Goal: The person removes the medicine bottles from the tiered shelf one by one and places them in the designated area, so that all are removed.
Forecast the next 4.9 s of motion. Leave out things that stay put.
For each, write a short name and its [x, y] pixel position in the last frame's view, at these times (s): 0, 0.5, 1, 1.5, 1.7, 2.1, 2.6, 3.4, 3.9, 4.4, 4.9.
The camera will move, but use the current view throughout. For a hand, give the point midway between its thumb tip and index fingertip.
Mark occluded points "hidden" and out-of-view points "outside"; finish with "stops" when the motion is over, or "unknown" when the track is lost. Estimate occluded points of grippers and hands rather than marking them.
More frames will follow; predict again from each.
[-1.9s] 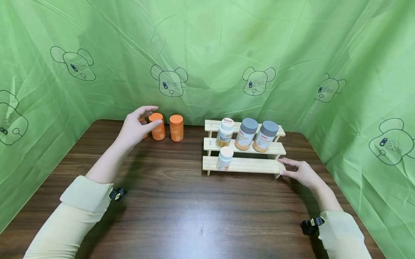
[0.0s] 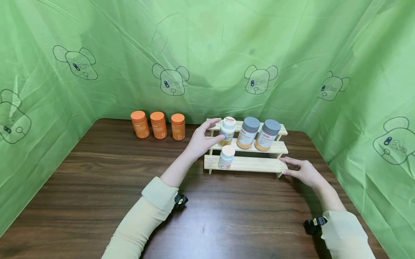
white medicine bottle with gold label: [228, 132] [227, 131] [227, 132] [226, 131] [224, 131] [220, 133] [210, 136] [190, 139] [182, 140] [179, 142] [179, 143]
left hand: [222, 127] [230, 123] [230, 123] [228, 121] [227, 121] [222, 122] [211, 125] [189, 128] [180, 130] [176, 133] [176, 135]

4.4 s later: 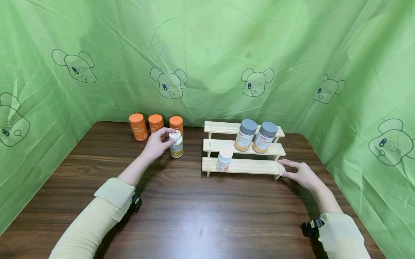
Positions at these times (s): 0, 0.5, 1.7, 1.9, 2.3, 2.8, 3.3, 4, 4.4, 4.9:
left hand: [174, 136] [174, 138] [187, 129] [192, 127] [205, 123] [223, 124] [238, 128] [248, 128] stops

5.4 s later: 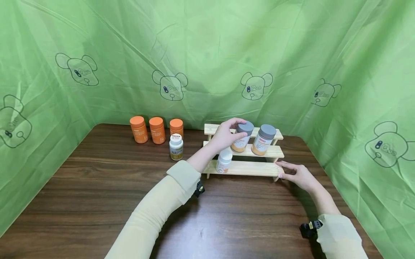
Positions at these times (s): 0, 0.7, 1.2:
gray-capped supplement bottle: [242, 137] [234, 131] hidden
left hand: [247, 127] [238, 120] unknown

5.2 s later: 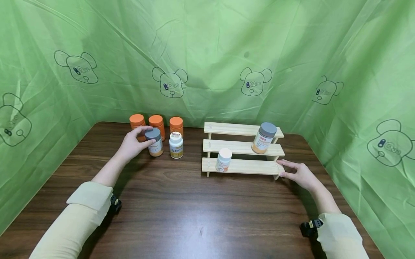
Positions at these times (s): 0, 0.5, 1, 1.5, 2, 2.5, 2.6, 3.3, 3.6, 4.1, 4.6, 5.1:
left hand: [151, 133] [155, 127] [165, 121] [178, 115] [198, 109] [220, 110] [226, 111] [248, 114] [257, 118] [266, 127] [268, 129] [270, 130]

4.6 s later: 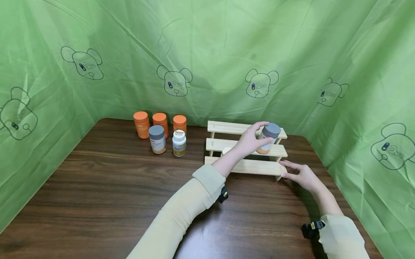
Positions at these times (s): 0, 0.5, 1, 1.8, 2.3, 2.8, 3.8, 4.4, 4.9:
gray-capped supplement bottle: [268, 139] [268, 140] [268, 139] [266, 138] [263, 136] [261, 135] [243, 130] [224, 127] [208, 127]
left hand: [271, 130] [273, 130] [272, 131] [270, 130] [267, 126] [265, 125] [245, 118] [224, 115] [207, 115]

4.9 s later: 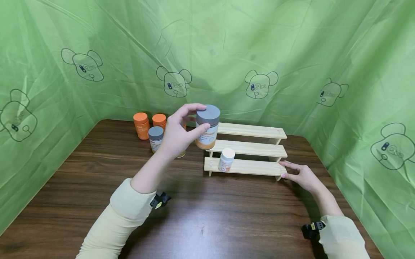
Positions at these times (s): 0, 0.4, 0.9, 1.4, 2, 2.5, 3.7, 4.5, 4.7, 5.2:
gray-capped supplement bottle: [207, 128] [193, 128] [170, 128] [145, 129] [138, 134] [138, 138] [139, 141] [137, 139] stops
left hand: [206, 116] [190, 117] [165, 117] [138, 119] [132, 125] [132, 129] [134, 130] [159, 127] [169, 131] [192, 139]

